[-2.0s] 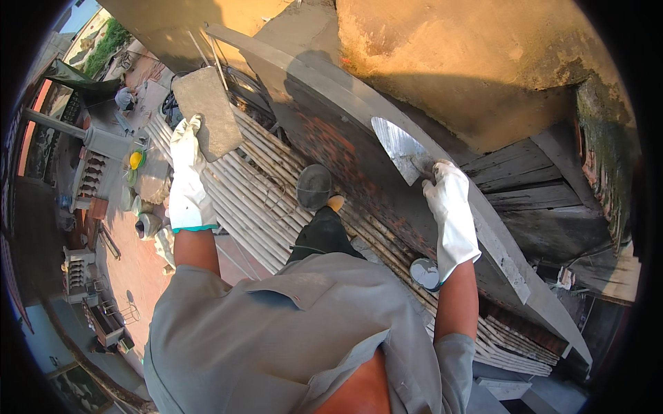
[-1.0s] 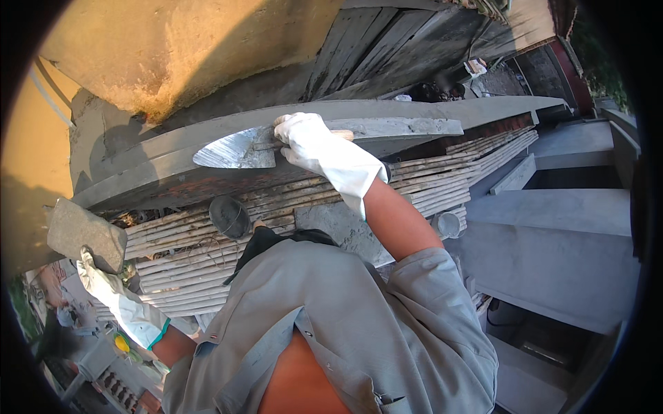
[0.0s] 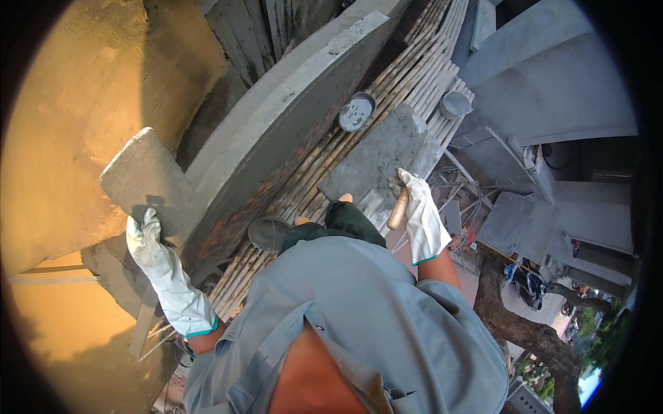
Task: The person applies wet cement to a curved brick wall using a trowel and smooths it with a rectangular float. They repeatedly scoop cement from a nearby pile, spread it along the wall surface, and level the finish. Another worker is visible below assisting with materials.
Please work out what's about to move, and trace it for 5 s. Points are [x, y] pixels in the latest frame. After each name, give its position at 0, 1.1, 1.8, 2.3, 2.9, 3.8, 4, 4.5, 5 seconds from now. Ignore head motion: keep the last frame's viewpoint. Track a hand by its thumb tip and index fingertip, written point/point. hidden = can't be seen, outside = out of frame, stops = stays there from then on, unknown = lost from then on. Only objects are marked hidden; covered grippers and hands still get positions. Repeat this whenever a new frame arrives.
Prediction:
pointed steel trowel with wooden handle: [399, 171] [425, 127] [393, 103] [372, 76] [368, 62] [337, 96] [364, 64] [304, 122] [368, 72]
rectangular plastering float: [151, 186] [207, 183] [211, 180] [204, 184] [200, 186] [202, 178] [202, 178] [205, 177] [208, 175]
left hand: [149, 224]/[140, 205] [187, 193]/[192, 187] [189, 186]/[195, 182] [182, 190]/[186, 185] [177, 192]/[182, 187] [180, 183]/[183, 178] [180, 184]/[183, 179] [184, 181]/[190, 177] [186, 179]/[192, 176]
right hand: [403, 172]/[398, 170] [422, 138]/[421, 139] [379, 112]/[380, 119] [359, 86]/[358, 89] [351, 76]/[352, 85] [322, 115]/[322, 123] [348, 79]/[348, 85] [297, 147]/[304, 149] [353, 90]/[350, 97]

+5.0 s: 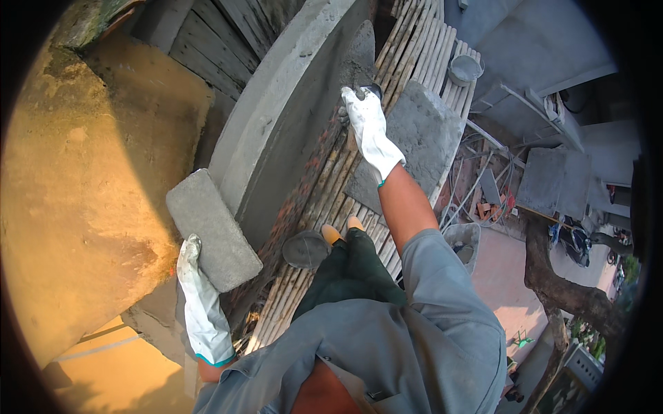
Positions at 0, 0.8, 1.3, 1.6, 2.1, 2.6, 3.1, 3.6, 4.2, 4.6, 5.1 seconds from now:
pointed steel trowel with wooden handle: [358, 64] [301, 154] [313, 102] [279, 179] [311, 120] [271, 192] [271, 225] [241, 277] [283, 273] [378, 278] [381, 279]
rectangular plastering float: [213, 230] [209, 235] [212, 227] [215, 220] [186, 255] [199, 275] [202, 273] [195, 275] [194, 273] [223, 285] [293, 294]
left hand: [191, 242]/[199, 233] [189, 245]/[197, 237] [191, 237]/[197, 227] [192, 229]/[198, 218] [165, 267]/[170, 254] [177, 283]/[183, 272] [180, 280]/[184, 261] [178, 282]/[189, 265] [176, 282]/[182, 264] [204, 308]/[195, 285] [277, 294]/[281, 289]
right hand: [347, 90]/[347, 99] [299, 178]/[310, 175] [306, 133]/[320, 128] [277, 211]/[288, 201] [300, 147]/[304, 150] [271, 223]/[280, 213] [267, 258]/[278, 248] [248, 299]/[256, 287] [285, 299]/[291, 287] [360, 288]/[363, 284] [366, 295]/[371, 290]

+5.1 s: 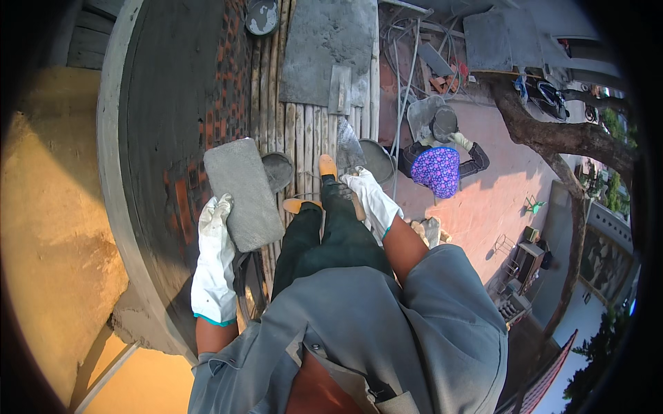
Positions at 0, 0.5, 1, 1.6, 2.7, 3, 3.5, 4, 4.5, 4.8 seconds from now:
pointed steel trowel with wooden handle: [350, 153] [354, 155] [353, 160] [361, 160] [255, 31] [169, 40] [197, 32] [232, 33] [287, 41] [327, 51]
rectangular plastering float: [243, 194] [255, 198] [256, 202] [257, 207] [246, 207] [247, 208] [246, 209] [245, 200] [253, 181] [267, 151]
left hand: [224, 201]/[228, 194] [238, 202]/[240, 197] [241, 207]/[243, 203] [242, 211]/[245, 206] [234, 212]/[236, 209] [236, 217]/[238, 212] [234, 219]/[238, 216] [233, 208]/[237, 203] [243, 182]/[246, 181] [263, 142]/[264, 142]
right hand: [342, 177]/[346, 170] [350, 180]/[353, 177] [347, 182]/[351, 179] [354, 181]/[357, 177] [253, 78]/[260, 73] [160, 91]/[166, 96] [186, 81]/[189, 75] [227, 66]/[223, 76] [287, 59]/[284, 65] [323, 61]/[332, 68]

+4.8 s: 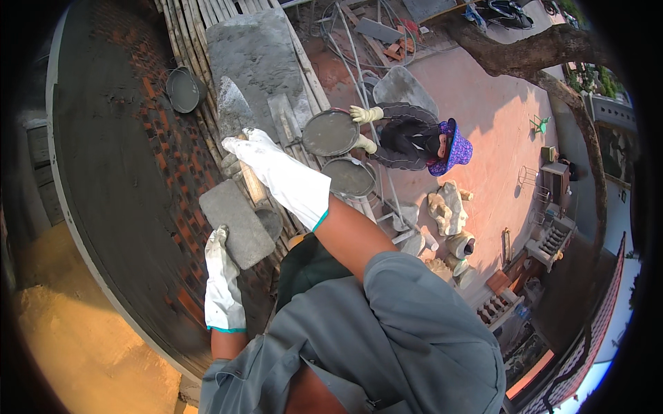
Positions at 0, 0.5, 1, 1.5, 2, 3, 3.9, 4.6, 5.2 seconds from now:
pointed steel trowel with wooden handle: [236, 116] [59, 146] [121, 106] [292, 138] [270, 142] [264, 151] stops
rectangular plastering float: [237, 224] [231, 167] [233, 220] [244, 170] [230, 142] [242, 120] stops
blue mortar bucket with red handle grip: [330, 134] [330, 134] [330, 134] [330, 134] [330, 134] [335, 148] [332, 133] [326, 140] [296, 133]
left hand: [223, 228]/[226, 226] [223, 201]/[229, 199] [218, 189]/[223, 189] [237, 161]/[237, 161] [229, 131]/[229, 135] [259, 193]/[258, 194] [242, 194]/[239, 190] [232, 199]/[232, 192] [67, 276]/[53, 264]
right hand: [224, 147]/[244, 135] [104, 186]/[110, 178] [153, 136]/[164, 134] [286, 151]/[297, 151] [264, 144]/[274, 148] [358, 144]/[363, 141] [345, 134]/[340, 144] [351, 132]/[343, 144] [333, 112]/[324, 126]

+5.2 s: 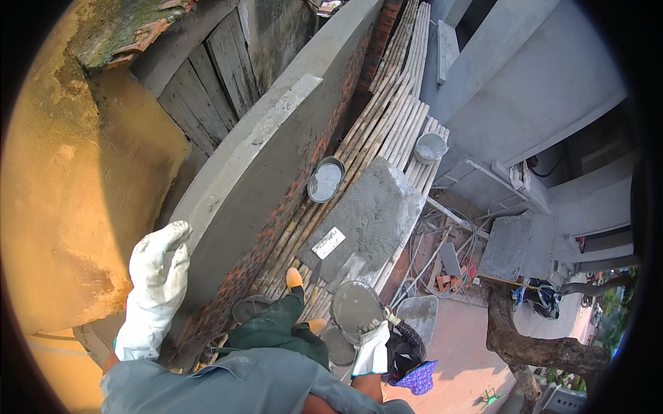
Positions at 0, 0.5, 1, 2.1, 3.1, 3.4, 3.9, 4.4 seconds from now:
blue mortar bucket with red handle grip: [358, 309] [350, 295] [345, 277] [338, 286] [373, 316] [367, 310] [346, 285] [352, 253]
left hand: [183, 251]/[183, 227] [175, 258]/[162, 225] [183, 265]/[168, 229] [162, 237]/[154, 213] [272, 278]/[274, 275] [295, 277]/[290, 276] [321, 265]/[327, 270] [313, 253]/[316, 253]
right hand: [388, 321]/[376, 323] [383, 298]/[374, 302] [380, 277]/[371, 281] [366, 297]/[353, 297] [385, 321]/[372, 324] [376, 319]/[366, 323] [353, 300]/[350, 308] [358, 245]/[363, 251]

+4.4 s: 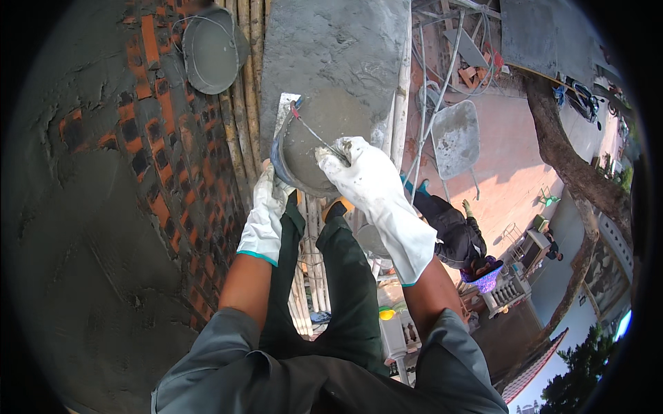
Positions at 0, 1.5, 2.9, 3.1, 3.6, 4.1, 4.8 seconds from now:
blue mortar bucket with red handle grip: [326, 143] [323, 90] [310, 66] [309, 69] [458, 164] [448, 202] [449, 203]
left hand: [270, 166]/[277, 160] [270, 74]/[270, 78] [250, 67]/[253, 48] [218, 93]/[220, 73] [326, 134]/[327, 126] [277, 170]/[274, 166] [279, 170]/[276, 168]
right hand: [322, 155]/[341, 148] [371, 86]/[368, 92] [362, 68]/[355, 69] [376, 78]/[367, 77] [472, 192]/[462, 193] [474, 229]/[466, 225] [474, 226]/[470, 218]

